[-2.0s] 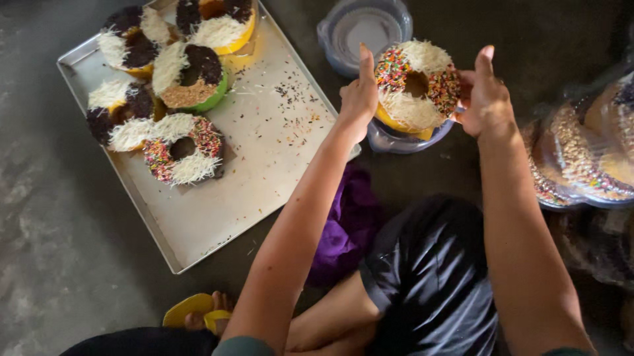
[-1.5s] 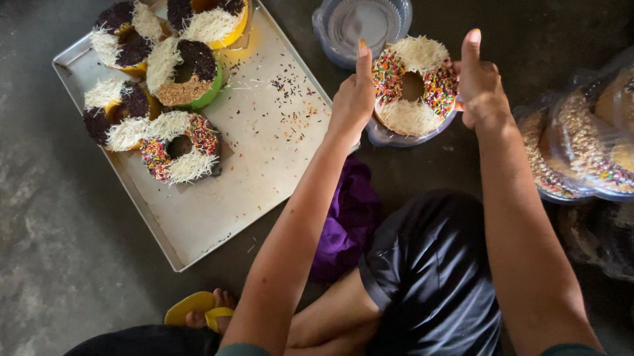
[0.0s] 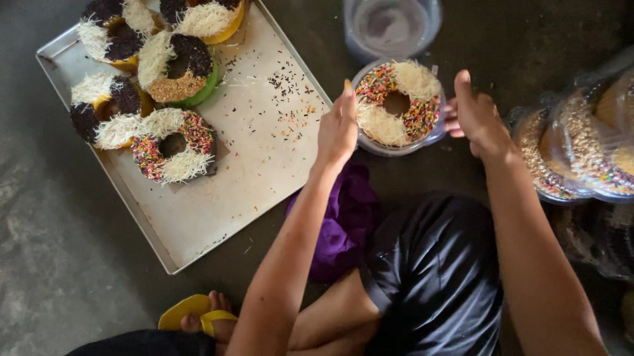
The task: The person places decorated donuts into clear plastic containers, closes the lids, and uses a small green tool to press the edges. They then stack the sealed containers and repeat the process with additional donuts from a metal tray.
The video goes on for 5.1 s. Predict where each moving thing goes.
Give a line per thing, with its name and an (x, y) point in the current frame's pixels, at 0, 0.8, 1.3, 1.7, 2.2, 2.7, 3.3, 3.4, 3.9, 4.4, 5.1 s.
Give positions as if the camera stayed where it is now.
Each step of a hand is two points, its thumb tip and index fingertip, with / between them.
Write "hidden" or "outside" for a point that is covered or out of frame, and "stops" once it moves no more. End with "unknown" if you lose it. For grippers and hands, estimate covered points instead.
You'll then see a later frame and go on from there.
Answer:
rainbow sprinkle and cheese donut: (397, 103) (397, 103) (397, 103) (397, 103) (397, 103) (397, 103) (410, 112) (406, 118) (367, 179) stops
clear plastic clamshell container: (397, 84) (403, 87) (403, 87) (403, 87) (403, 87) (403, 87) (420, 92) (417, 98) (369, 153) stops
stack of open clear clamshell containers: (395, 61) (395, 61) (395, 61) (395, 61) (395, 61) (395, 61) (427, 78) (424, 83) (371, 134) stops
metal tray of donuts: (190, 119) (190, 119) (222, 126) (173, 146) (147, 165) stops
purple cloth: (339, 222) (339, 222) (339, 222) (339, 222) (339, 222) (322, 248) (322, 258) stops
left hand: (350, 96)/(351, 102) (323, 107)/(328, 99) (132, 199)/(150, 178) (112, 213)/(132, 186) (303, 214)/(292, 201) (336, 258)/(331, 239) (358, 85)/(357, 90) (348, 94)/(351, 100) (300, 176)/(317, 171) (317, 210)/(308, 191) (311, 208)/(308, 190)
right hand: (465, 72)/(443, 110) (459, 72)/(455, 73) (314, 92)/(311, 74) (287, 115)/(273, 95) (265, 143)/(258, 119) (462, 71)/(453, 83) (460, 66)/(435, 89) (455, 71)/(431, 95) (417, 112)/(417, 129) (397, 101)/(401, 98) (394, 126)/(403, 127)

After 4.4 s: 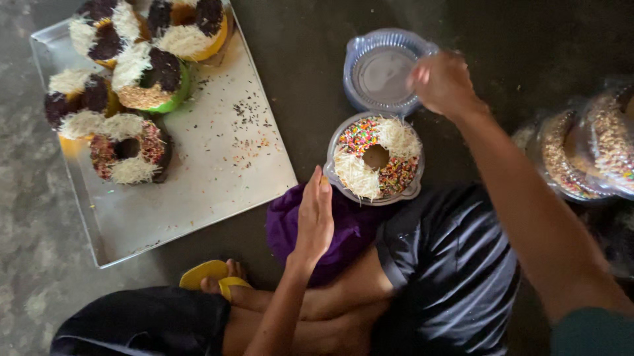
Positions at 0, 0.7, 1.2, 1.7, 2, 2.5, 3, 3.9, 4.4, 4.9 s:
clear plastic clamshell container: (379, 131) (379, 131) (379, 131) (379, 131) (379, 131) (379, 131) (382, 119) (385, 119) (380, 134) (382, 143)
left hand: (325, 184)/(316, 167) (318, 182)/(316, 166) (319, 181)/(317, 165) (318, 182)/(316, 163) (318, 182)/(318, 164) (322, 182)/(318, 164) (339, 187)/(321, 163) (307, 125)/(305, 110) (329, 113)/(347, 93) (335, 101)/(349, 94)
right hand: (414, 81)/(418, 78) (408, 105)/(418, 107) (415, 100)/(413, 96) (393, 105)/(413, 106) (398, 105)/(411, 105) (404, 109)/(405, 108) (428, 45)/(437, 29) (420, 72)/(416, 60) (417, 107)/(409, 76) (420, 103)/(405, 89)

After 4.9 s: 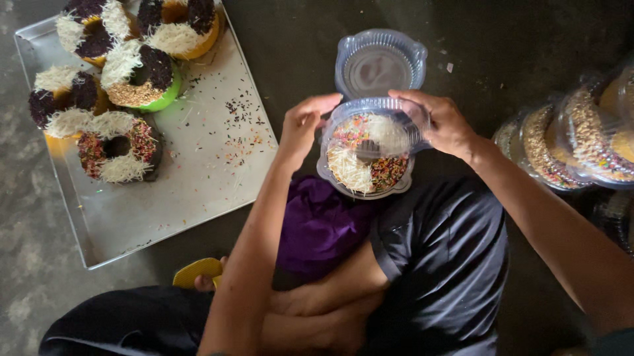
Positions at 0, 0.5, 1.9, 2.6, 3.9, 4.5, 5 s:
rainbow sprinkle and cheese donut: (368, 152) (368, 152) (375, 158) (373, 118) (377, 106) (376, 102) (373, 100)
clear plastic clamshell container: (371, 145) (373, 143) (384, 137) (384, 95) (377, 106) (376, 98) (373, 96)
left hand: (324, 105)/(337, 98) (338, 76)/(372, 93) (318, 168)/(320, 166) (317, 121)/(321, 121) (326, 104)/(325, 104) stops
right hand: (406, 106)/(391, 92) (413, 106)/(396, 102) (422, 92)/(404, 91) (429, 50)/(416, 53) (427, 120)/(419, 95) (370, 156)/(360, 156) (408, 129)/(405, 130)

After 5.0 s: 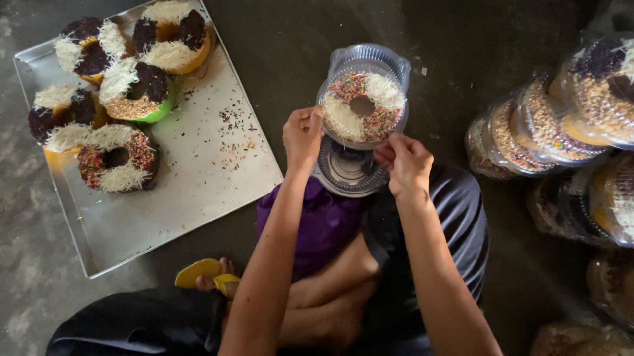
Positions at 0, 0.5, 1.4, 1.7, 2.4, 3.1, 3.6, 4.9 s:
rainbow sprinkle and cheese donut: (363, 106) (360, 108) (416, 151) (420, 155) (420, 137) (417, 141) (408, 146) (422, 181)
clear plastic clamshell container: (363, 105) (360, 106) (415, 153) (417, 156) (421, 140) (418, 143) (409, 149) (423, 181)
small green stapler: hidden hidden hidden hidden hidden hidden (513, 232) (496, 234)
left hand: (317, 110)/(317, 111) (315, 112)/(314, 115) (356, 166)/(369, 142) (366, 170)/(368, 138) (374, 153)/(387, 131) (376, 158)/(384, 140) (375, 165)/(374, 139) (401, 209)/(382, 158)
right hand: (395, 134)/(393, 136) (389, 136)/(390, 137) (477, 190)/(468, 189) (490, 190)/(476, 191) outside (463, 209)/(478, 204) (513, 228)/(502, 203) (488, 213)/(474, 221)

